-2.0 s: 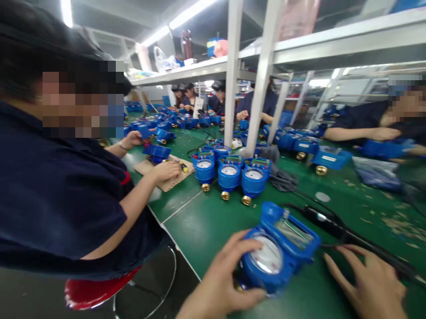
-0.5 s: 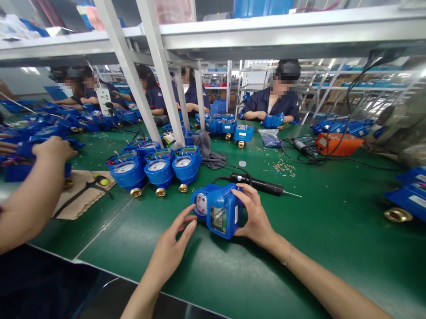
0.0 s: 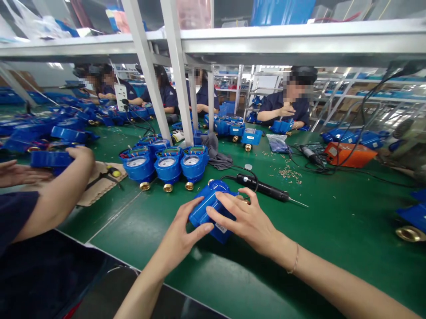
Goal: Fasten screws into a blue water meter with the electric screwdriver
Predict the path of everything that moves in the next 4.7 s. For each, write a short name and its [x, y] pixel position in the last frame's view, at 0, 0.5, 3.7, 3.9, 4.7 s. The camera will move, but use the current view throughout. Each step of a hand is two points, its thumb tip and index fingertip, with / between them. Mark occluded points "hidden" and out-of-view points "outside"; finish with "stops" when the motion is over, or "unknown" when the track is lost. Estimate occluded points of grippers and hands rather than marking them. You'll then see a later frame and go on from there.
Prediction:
blue water meter with closed cover: [214, 211] [196, 218] hidden hidden hidden
left hand: [210, 220]/[203, 197] [191, 237]/[188, 207] unknown
right hand: [229, 216]/[209, 212] [210, 233]/[186, 237] unknown

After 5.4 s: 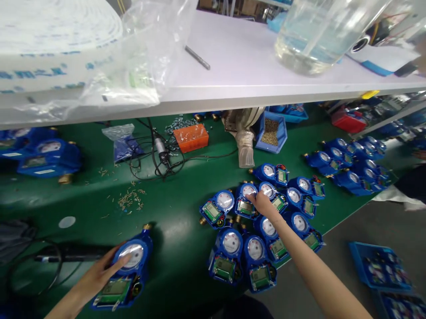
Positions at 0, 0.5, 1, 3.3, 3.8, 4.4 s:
blue water meter with exposed circuit board: [189, 225] [142, 306] stops
blue water meter with exposed circuit board: [218, 207] [217, 208] [229, 178] [233, 180] stops
blue water meter with exposed circuit board: [247, 200] [246, 201] [241, 200] [130, 279] stops
blue water meter with exposed circuit board: [227, 255] [227, 255] [227, 255] [227, 255] [225, 218] [226, 218]
right hand: [248, 196]/[253, 197] [251, 196]/[255, 206] [243, 191]/[241, 192] [297, 247]/[288, 244] [278, 194]/[277, 192] [268, 186]/[273, 189]

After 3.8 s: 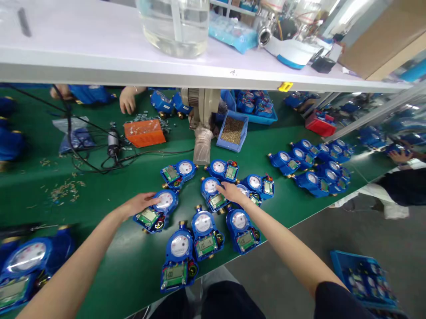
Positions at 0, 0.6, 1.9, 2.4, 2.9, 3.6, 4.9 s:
blue water meter with exposed circuit board: [214, 193] [213, 191] [97, 272] stops
blue water meter with exposed circuit board: [206, 233] [206, 233] [203, 225] [202, 190] stops
blue water meter with exposed circuit board: [178, 259] [178, 259] [178, 259] [177, 258] [182, 231] stops
blue water meter with exposed circuit board: [242, 229] [242, 229] [242, 229] [242, 229] [242, 229] [232, 219] [231, 214]
left hand: [161, 199]/[160, 196] [210, 180]/[210, 184] [68, 292]/[57, 289] [179, 247]/[177, 242] [183, 224]/[180, 221] [171, 238]/[167, 233] [294, 159]/[290, 161]
right hand: [216, 187]/[219, 186] [208, 180]/[216, 183] [207, 216]/[207, 221] [207, 183]/[207, 189] [261, 227]/[262, 223] [247, 220]/[245, 222] [319, 172]/[317, 173]

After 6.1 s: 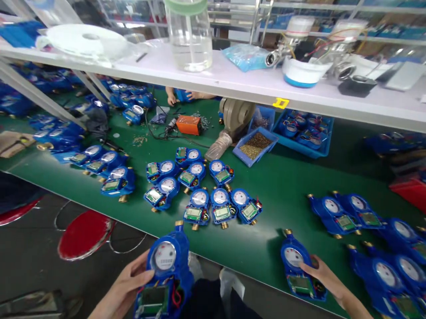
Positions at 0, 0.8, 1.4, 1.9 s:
blue water meter with exposed circuit board: [163, 276] [167, 220] [171, 214] [171, 214]
blue water meter with exposed circuit board: [300, 269] [278, 257] [265, 270] [109, 154]
left hand: [155, 267]/[164, 245] [163, 212]/[168, 213] [127, 210]/[137, 212] [103, 135]/[123, 142]
right hand: [303, 258]/[308, 255] [282, 251]/[298, 259] [280, 263]/[282, 266] [109, 142]/[128, 150]

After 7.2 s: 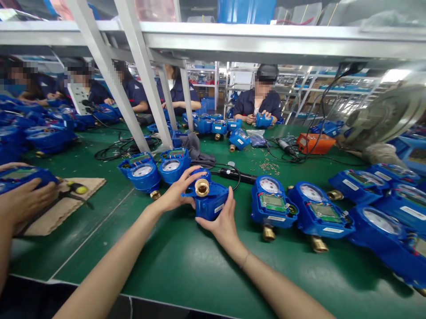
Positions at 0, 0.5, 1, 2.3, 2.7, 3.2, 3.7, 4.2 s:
blue water meter with closed cover: [208, 195] [209, 207] [205, 209] [205, 218] [203, 217] [205, 216] [201, 229] [201, 228]
black electric screwdriver: [238, 175] [238, 175] [238, 175] [232, 174] [234, 159] [236, 139] [238, 127] [209, 156]
left hand: [201, 198]/[206, 174] [200, 210]/[201, 181] [200, 207]/[198, 179] [191, 216]/[193, 185] [188, 211]/[191, 185] [189, 213]/[192, 184] [184, 222]/[193, 194] [183, 223]/[193, 194]
right hand: [199, 217]/[230, 187] [206, 224]/[228, 189] [204, 232]/[228, 189] [229, 184]/[236, 179] unknown

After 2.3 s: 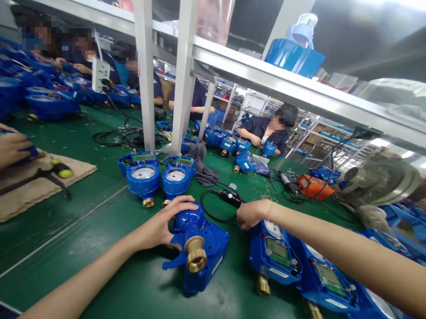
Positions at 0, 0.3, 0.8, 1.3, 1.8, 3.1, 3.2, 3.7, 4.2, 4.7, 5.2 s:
blue water meter with closed cover: [198, 248] [196, 247] [199, 246] [191, 262] stops
black electric screwdriver: [234, 200] [239, 184] [245, 164] [264, 164] [222, 180] [219, 190] [218, 190] [220, 188] [252, 180] [242, 203] [244, 203]
left hand: [187, 246]/[197, 208] [185, 239]/[195, 207] [186, 241]/[197, 206] [177, 253]/[195, 221] [177, 255]/[196, 221] [179, 251]/[197, 219] stops

